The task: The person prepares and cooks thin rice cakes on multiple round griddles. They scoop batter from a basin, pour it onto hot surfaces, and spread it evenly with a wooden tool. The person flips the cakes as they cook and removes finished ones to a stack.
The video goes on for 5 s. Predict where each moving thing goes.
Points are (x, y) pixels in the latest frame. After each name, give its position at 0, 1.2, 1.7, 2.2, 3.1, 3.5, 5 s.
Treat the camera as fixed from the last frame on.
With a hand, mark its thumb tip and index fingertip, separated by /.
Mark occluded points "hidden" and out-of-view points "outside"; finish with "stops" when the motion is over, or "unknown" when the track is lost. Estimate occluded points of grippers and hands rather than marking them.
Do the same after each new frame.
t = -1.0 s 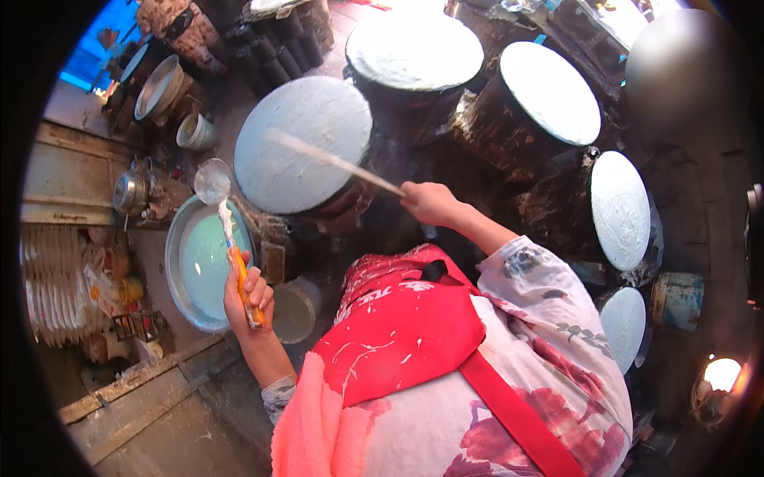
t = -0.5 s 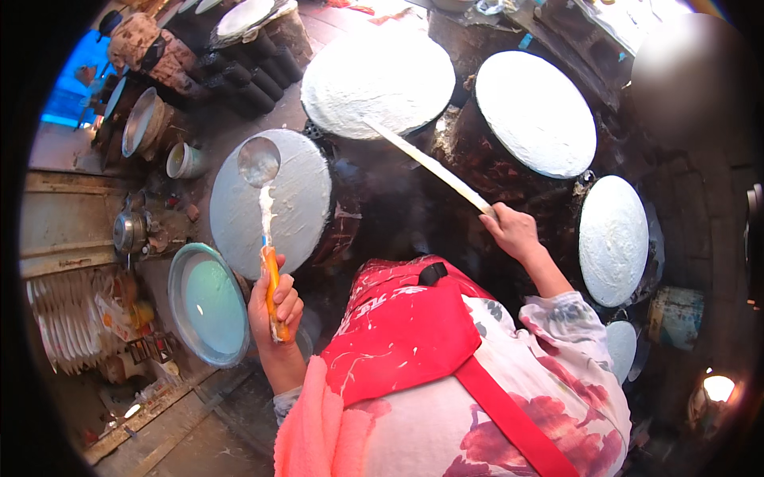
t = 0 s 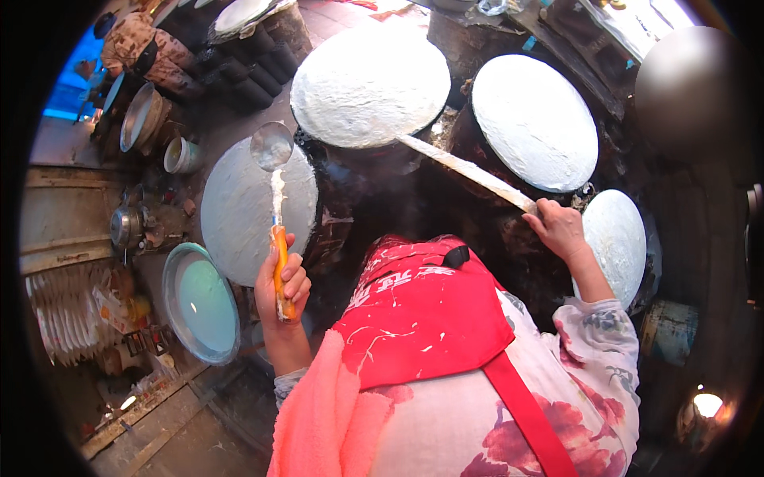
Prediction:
metal ladle with orange handle: (278, 221) (252, 247) (237, 297) (239, 229) (367, 335) (432, 345) (219, 299)
long flat wooden spreader: (472, 173) (348, 150) (268, 129) (632, 12) outside outside (383, 322)
thin round rice cake: (370, 86) (370, 86) (369, 81) (501, 24) outside (471, 461) hidden
left hand: (271, 249)/(291, 235) (253, 275)/(270, 256) (249, 327)/(258, 306) (234, 265)/(253, 251) (322, 327)/(340, 341) (394, 334)/(405, 351) (228, 317)/(222, 318)
right hand: (528, 218)/(546, 215) (406, 176)/(424, 182) (342, 126)/(346, 121) (562, 46)/(560, 49) outside (421, 473)/(420, 470) (413, 357)/(425, 356)

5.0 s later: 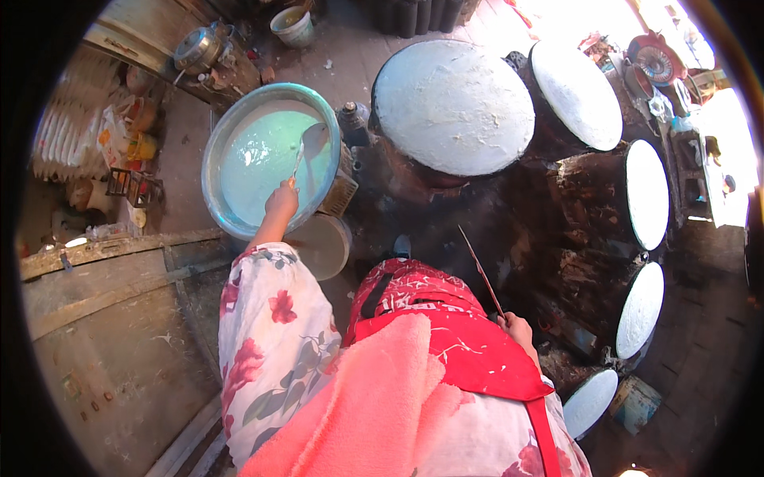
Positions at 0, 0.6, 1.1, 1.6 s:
metal ladle with orange handle: (297, 165) (293, 202) (145, 188) (226, 139)
long flat wooden spreader: (482, 274) (453, 242) (417, 202) (457, 163)
left hand: (295, 190)/(283, 188) (283, 221)/(291, 228) (154, 217)/(168, 214) (224, 150)/(240, 156)
right hand: (499, 317)/(504, 321) (488, 286)/(491, 286) (467, 252)/(469, 249) (486, 235)/(484, 233)

